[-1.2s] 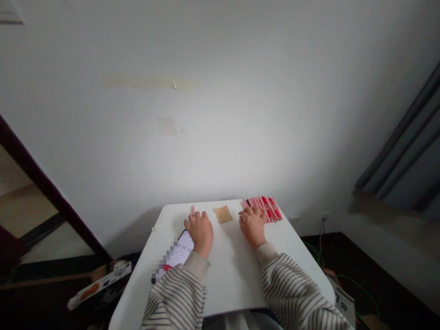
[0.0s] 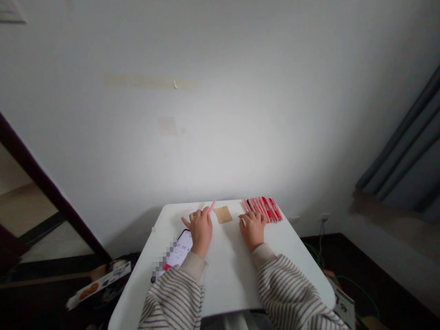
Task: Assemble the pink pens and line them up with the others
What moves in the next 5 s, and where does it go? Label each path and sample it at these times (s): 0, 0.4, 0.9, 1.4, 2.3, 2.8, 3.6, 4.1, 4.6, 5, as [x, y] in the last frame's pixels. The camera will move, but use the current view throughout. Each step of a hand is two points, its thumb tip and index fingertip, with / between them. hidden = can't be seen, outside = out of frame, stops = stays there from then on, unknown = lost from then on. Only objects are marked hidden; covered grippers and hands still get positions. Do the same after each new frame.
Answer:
pink pen barrel: [209, 212] [223, 218] [224, 221] [223, 220] [224, 220] [224, 220] [225, 221] [225, 222] [223, 221] [221, 220]
pink pen cap: hidden [236, 211] [236, 220] [235, 220] [236, 219] [236, 219] [237, 220] [237, 221] [237, 219] [238, 217]
left hand: [208, 217]/[209, 209] [220, 219]/[221, 210] [224, 222]/[224, 216] [221, 221]/[222, 220] [219, 219]/[220, 223] [221, 219]/[222, 220] [223, 222]/[223, 220] [226, 223]/[225, 220] [220, 219]/[221, 223] [217, 219]/[218, 221]
right hand: [242, 219]/[239, 217] [239, 217]/[239, 208] [239, 217]/[237, 218] [239, 218]/[238, 219] [240, 216]/[240, 218] [241, 215]/[241, 216] [241, 216]/[240, 216] [241, 216]/[240, 217] [242, 215]/[241, 216] [246, 212]/[244, 214]

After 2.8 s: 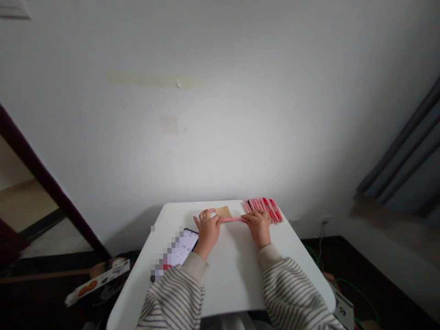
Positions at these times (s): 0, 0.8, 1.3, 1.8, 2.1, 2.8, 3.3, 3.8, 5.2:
pink pen barrel: [225, 220] [226, 221] [226, 222] [224, 221] [222, 220] [209, 217] stops
white pen refill: hidden hidden hidden hidden [231, 218] [216, 211] stops
left hand: [222, 219]/[222, 220] [224, 222]/[224, 220] [227, 223]/[226, 220] [221, 219]/[222, 223] [218, 219]/[219, 220] [208, 218]/[205, 218] [212, 220]/[208, 220] [216, 222]/[214, 218] [225, 227]/[226, 226]

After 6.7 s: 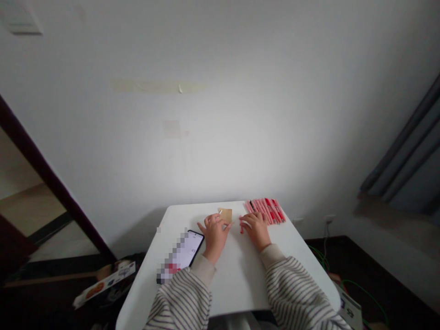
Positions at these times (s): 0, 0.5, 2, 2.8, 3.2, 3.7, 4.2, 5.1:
pink pen barrel: [216, 218] [217, 217] [216, 218] [216, 219] [216, 218] [216, 220] [223, 223] [221, 218]
white pen refill: [220, 213] [221, 212] [220, 212] [220, 213] [220, 213] [221, 214] [234, 220] [236, 218]
left hand: [229, 226]/[228, 227] [231, 229]/[231, 227] [229, 230]/[228, 231] [225, 226]/[224, 224] [217, 222]/[216, 221] [215, 222]/[214, 223] [227, 223]/[228, 223] [220, 220]/[220, 219]
right hand: [242, 222]/[239, 219] [238, 226]/[236, 224] [236, 225]/[231, 227] [237, 222]/[234, 222] [246, 223]/[241, 220] [246, 222]/[243, 223] [242, 221]/[239, 217] [247, 219]/[246, 219]

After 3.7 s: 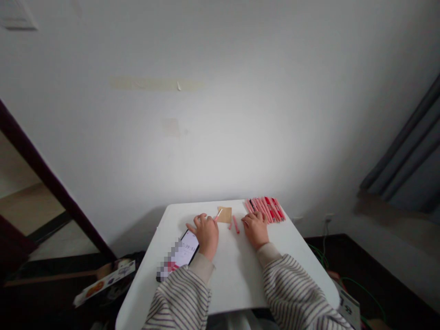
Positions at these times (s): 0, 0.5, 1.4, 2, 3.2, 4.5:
white pen refill: [219, 213] [232, 218] [234, 216] [237, 214] [233, 220] [228, 220]
left hand: [214, 221]/[213, 222] [226, 221]/[226, 221] [219, 219]/[218, 218] [211, 219]/[208, 220] [221, 222]/[223, 220] [215, 225]/[217, 222]

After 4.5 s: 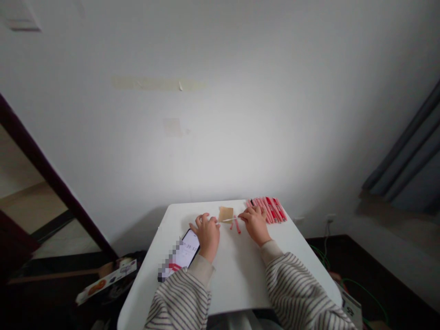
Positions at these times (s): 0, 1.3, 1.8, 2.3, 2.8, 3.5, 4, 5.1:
left hand: [216, 225]/[218, 222] [218, 226]/[215, 220] [227, 234]/[216, 218] [226, 233]/[216, 218] [224, 233]/[214, 218] [224, 231]/[224, 221] [230, 228]/[229, 226] [232, 225]/[232, 225]
right hand: [242, 217]/[238, 217] [232, 216]/[227, 213] [245, 220]/[239, 212] [241, 220]/[237, 213] [234, 225]/[230, 220] [235, 227]/[233, 228] [240, 218]/[239, 218] [239, 220]/[237, 219]

